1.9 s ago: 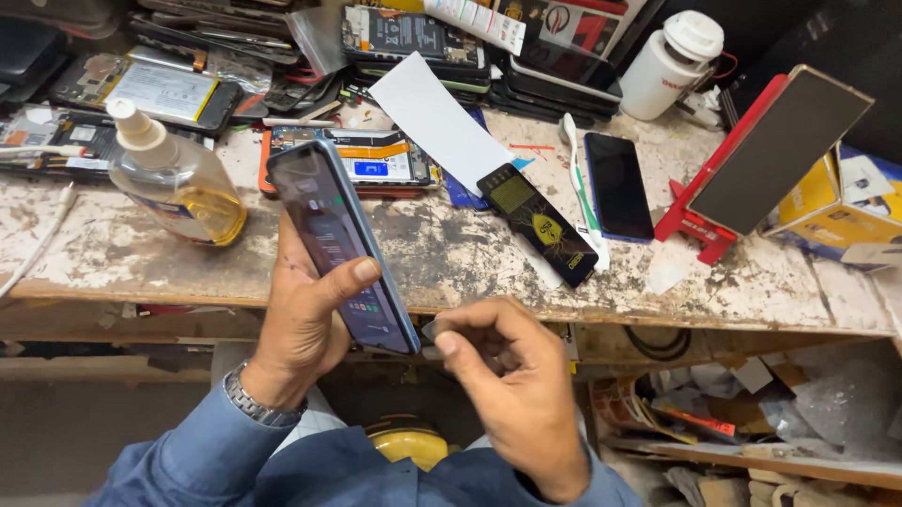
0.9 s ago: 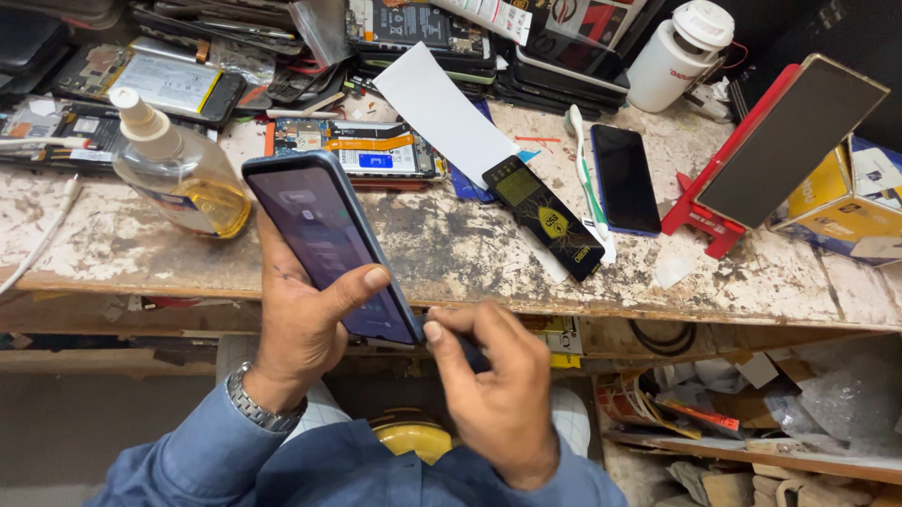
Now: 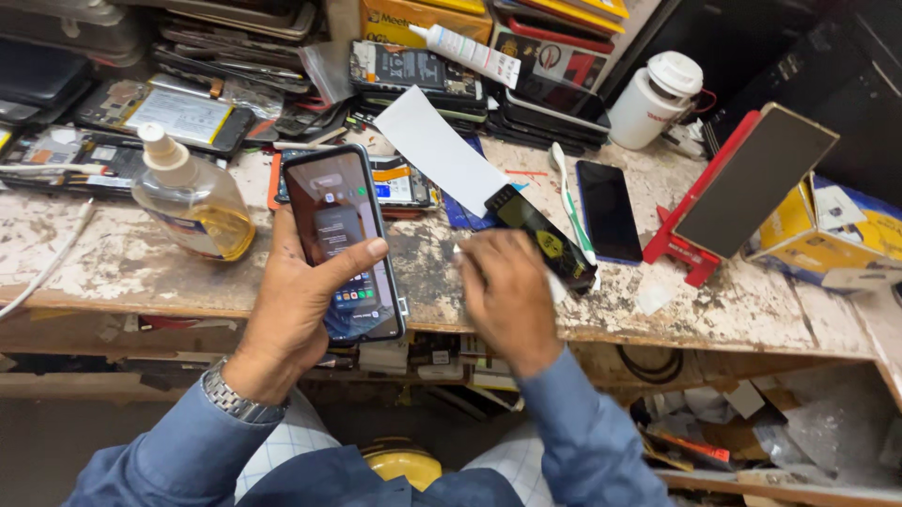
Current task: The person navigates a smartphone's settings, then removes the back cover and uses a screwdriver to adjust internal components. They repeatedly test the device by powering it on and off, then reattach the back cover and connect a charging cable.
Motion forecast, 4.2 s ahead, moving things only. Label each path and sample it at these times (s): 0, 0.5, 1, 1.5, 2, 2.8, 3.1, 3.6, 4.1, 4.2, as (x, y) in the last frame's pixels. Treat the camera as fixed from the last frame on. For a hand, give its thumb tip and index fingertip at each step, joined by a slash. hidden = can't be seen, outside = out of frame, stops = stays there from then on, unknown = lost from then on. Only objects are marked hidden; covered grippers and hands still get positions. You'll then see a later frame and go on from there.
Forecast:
smartphone: (342, 242) (330, 227) (331, 231) (337, 233) (346, 238) (391, 308) (381, 335) (381, 329) (381, 317) (381, 308)
SIM card tray: (403, 306) (419, 284) (462, 257) stops
flat metal pry tool: (462, 242) (503, 257) (503, 257) (503, 257) (503, 257) (503, 257) (503, 257) (495, 248) (498, 228) (505, 226)
left hand: (377, 249)/(341, 194) (367, 229)/(326, 182) (362, 235)/(330, 182) (378, 243)/(330, 182) (393, 246)/(344, 190) (425, 325)/(396, 260) (406, 322)/(385, 276) (384, 305)/(385, 282) (384, 287)/(383, 265) (388, 280)/(386, 260)
right hand: (454, 257)/(457, 252) (439, 272)/(441, 284) (410, 302)/(402, 285) (420, 304)/(411, 297) (428, 300)/(435, 301) (454, 258)/(443, 225) (452, 282)/(440, 253) (502, 251)/(511, 241) (481, 226)/(490, 221) (485, 221)/(485, 214)

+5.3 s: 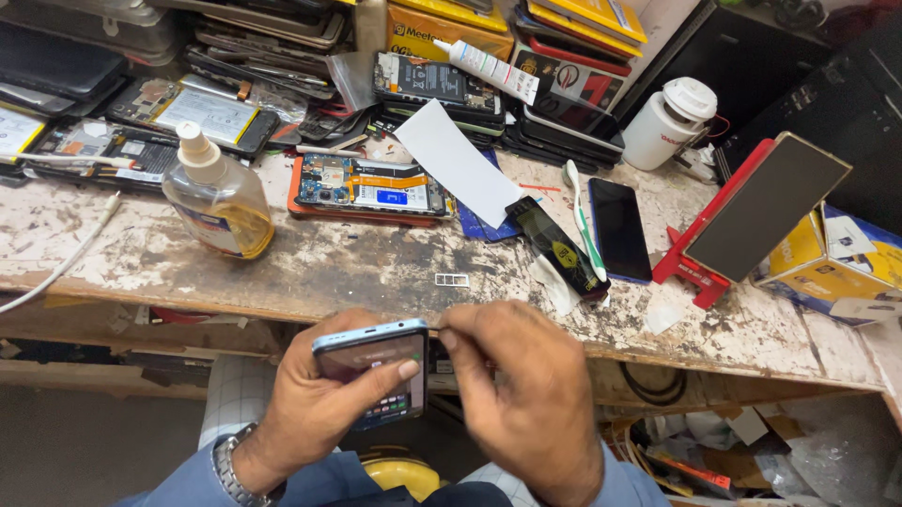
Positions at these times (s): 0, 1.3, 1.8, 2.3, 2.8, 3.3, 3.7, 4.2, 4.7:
smartphone: (372, 369) (373, 416) (384, 396) (404, 491) (393, 473) (396, 481) (410, 458) (422, 444) (460, 452)
flat metal pry tool: (437, 332) (518, 316) (529, 299) (529, 291) stops
left hand: (404, 374)/(403, 356) (377, 379)/(377, 344) (386, 322)/(395, 286) (401, 438)/(442, 381) (383, 438)/(439, 390) (383, 454)/(435, 382) outside/(422, 353) (449, 487)/(501, 364) (445, 494)/(548, 377)
right hand: (450, 336)/(453, 322) (497, 318)/(498, 301) (495, 292)/(490, 279) (385, 398)/(423, 392) (371, 400)/(420, 391) (374, 411)/(418, 403) (440, 424)/(460, 399) outside/(475, 397) (473, 497)/(501, 392)

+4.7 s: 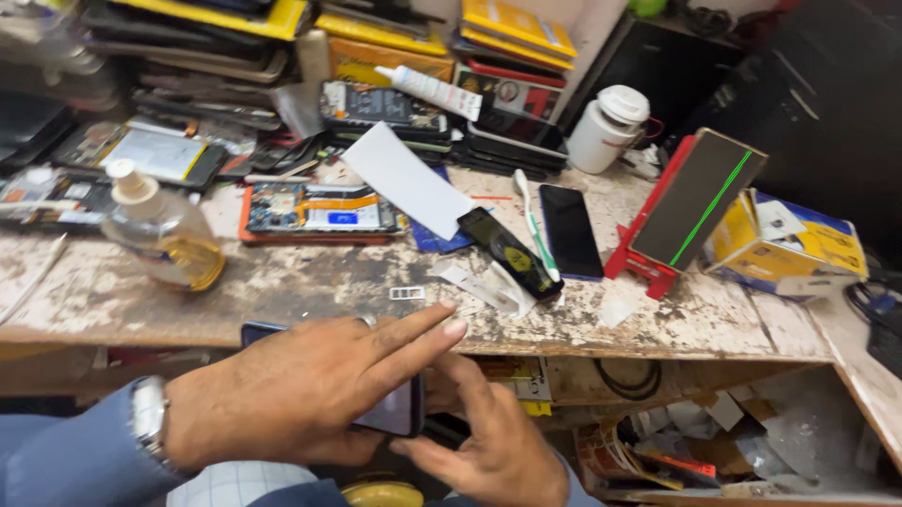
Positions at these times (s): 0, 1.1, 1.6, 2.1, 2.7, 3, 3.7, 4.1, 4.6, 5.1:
smartphone: (381, 401) (278, 248) (280, 235) (282, 228) (277, 235) (283, 239) (288, 226) (300, 230) (301, 222) (303, 219)
flat metal pry tool: (476, 287) (457, 258) (456, 276) (457, 315) (430, 303) (424, 285) (452, 243) (435, 231) (448, 230) (448, 230)
left hand: (369, 445)/(453, 316) (282, 229)/(312, 206) (276, 206)/(310, 187) (292, 209)/(291, 181) (311, 225)/(262, 186) (328, 239)/(260, 197) (307, 232)/(275, 201) (329, 244)/(287, 197) (330, 232)/(291, 191) (345, 257)/(306, 195)
right hand: (402, 449)/(423, 344) (455, 260)/(469, 237) (442, 277)/(439, 258) (423, 296)/(430, 283) (417, 306)/(426, 292) (418, 301)/(421, 282) (429, 241)/(435, 231) (422, 234)/(421, 219) (385, 295)/(364, 246) (388, 308)/(368, 254)

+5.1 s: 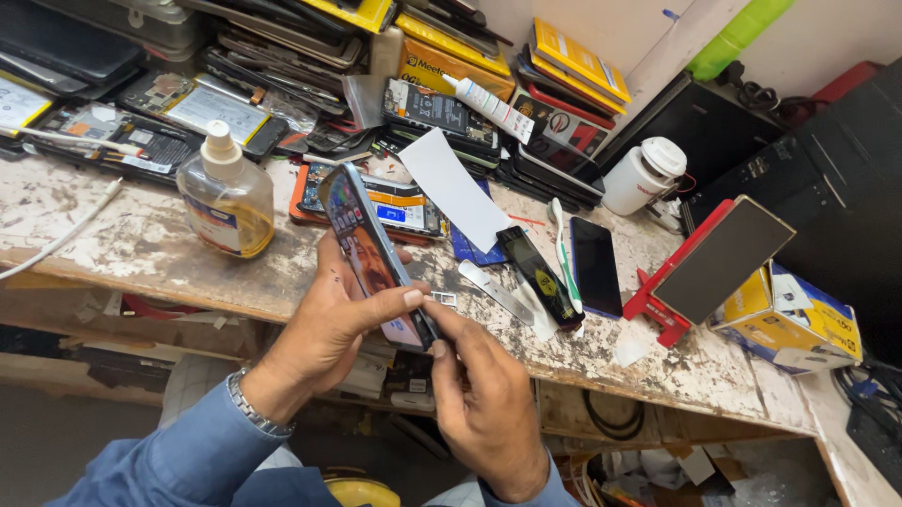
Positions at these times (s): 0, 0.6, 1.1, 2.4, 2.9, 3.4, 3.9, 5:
smartphone: (378, 258) (384, 269) (377, 258) (382, 262) (387, 259) (357, 262) (369, 255) (376, 239)
flat metal pry tool: (496, 292) (496, 292) (496, 292) hidden hidden (465, 269) (506, 210) (472, 243)
left hand: (406, 296)/(376, 231) (426, 317)/(387, 238) (423, 309)/(379, 229) (444, 323)/(351, 213) (435, 312)/(352, 207) (396, 311)/(349, 224) (419, 307)/(356, 197) (423, 295)/(326, 185)
right hand: (437, 347)/(430, 300) (433, 290)/(422, 238) (417, 278)/(422, 211) (435, 233)/(442, 193) (437, 231)/(455, 184) (463, 279)/(474, 265) (494, 214)/(495, 203) (443, 221)/(455, 214)

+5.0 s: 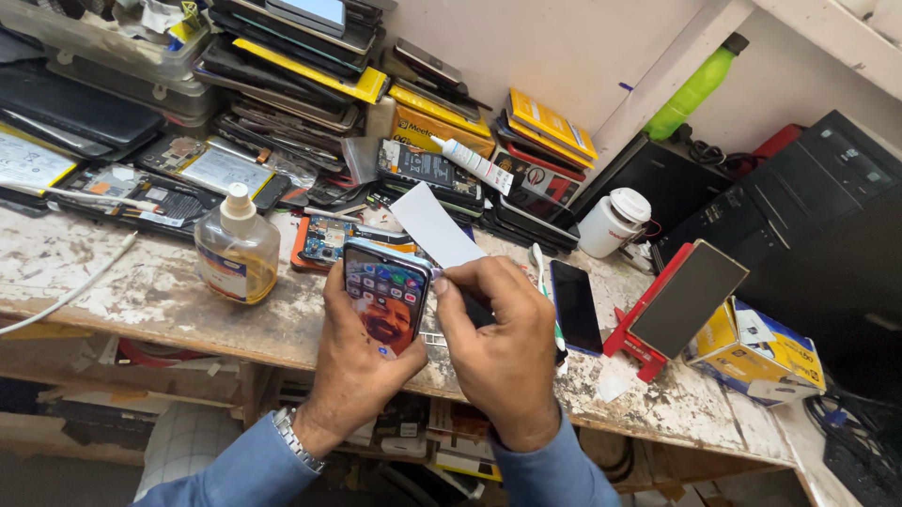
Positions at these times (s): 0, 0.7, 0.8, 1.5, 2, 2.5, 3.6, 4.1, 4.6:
smartphone: (386, 296) (392, 302) (391, 303) (411, 306) (369, 266) (372, 260) (336, 273) (309, 324) (305, 344)
light blue phone back cover: hidden hidden hidden hidden (397, 262) (390, 253) (392, 240) (402, 222) (357, 224)
flat metal pry tool: (465, 303) (464, 300) (463, 300) (459, 290) (470, 262) (482, 283) (507, 285) stops
left hand: (424, 340)/(348, 254) (425, 347)/(341, 262) (423, 348)/(341, 262) (428, 357)/(365, 260) (401, 295)/(368, 226) (385, 288)/(381, 224) (331, 275)/(386, 255) (309, 321)/(351, 296) (248, 289)/(354, 311)
right hand: (442, 285)/(451, 279) (442, 301)/(446, 295) (445, 291)/(450, 283) (455, 311)/(453, 288) (463, 260)/(466, 257) (469, 288)/(478, 279) (427, 318)/(419, 282) (416, 302)/(429, 254) (399, 311)/(414, 275)

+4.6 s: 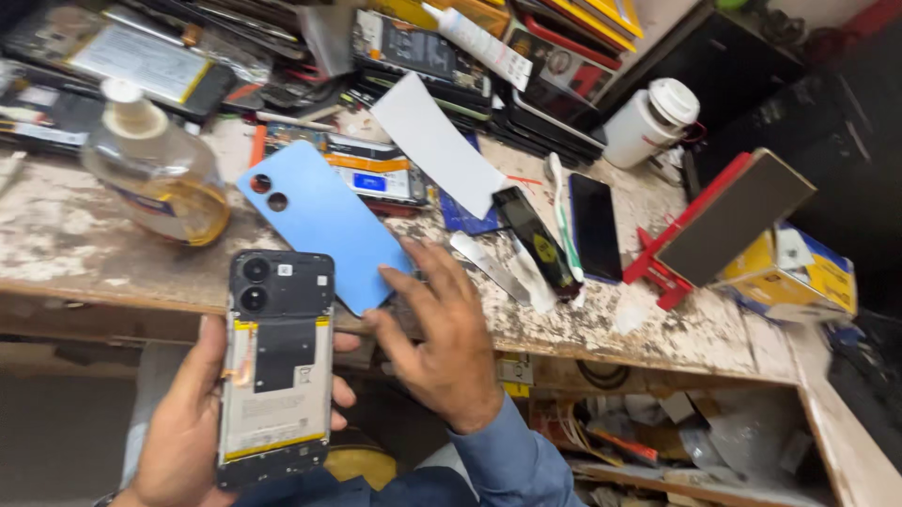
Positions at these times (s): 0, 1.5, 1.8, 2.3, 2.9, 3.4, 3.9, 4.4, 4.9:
smartphone: (278, 366) (307, 427) (306, 432) (301, 446) (297, 472) (305, 477) (321, 453) (329, 457) (331, 467)
light blue phone back cover: (324, 225) (329, 246) stops
silver precision screwdriver: hidden hidden hidden (574, 219) (578, 251) (579, 263) (636, 265) (401, 455) (397, 464)
black and yellow screen protector: (537, 241) (544, 221) (543, 230) (560, 273) stops
small white wipe: (531, 279) hidden (532, 259) (566, 233) (552, 273) (561, 272) (545, 304) stops
left hand: (206, 312)/(329, 323) (239, 350)/(348, 337) (244, 362)/(350, 351) (243, 366)/(359, 362) (245, 379)/(363, 380) (254, 388)/(358, 394) (277, 368)/(381, 362) (292, 366)/(391, 385) (299, 376)/(391, 402)
right hand: (379, 314)/(394, 273) (533, 254)/(554, 242) (520, 257)/(535, 239) (556, 232)/(578, 212) (574, 251)/(582, 233) (557, 259)/(560, 239) (620, 273)/(635, 255) (418, 476)/(424, 441) (416, 484)/(417, 457)

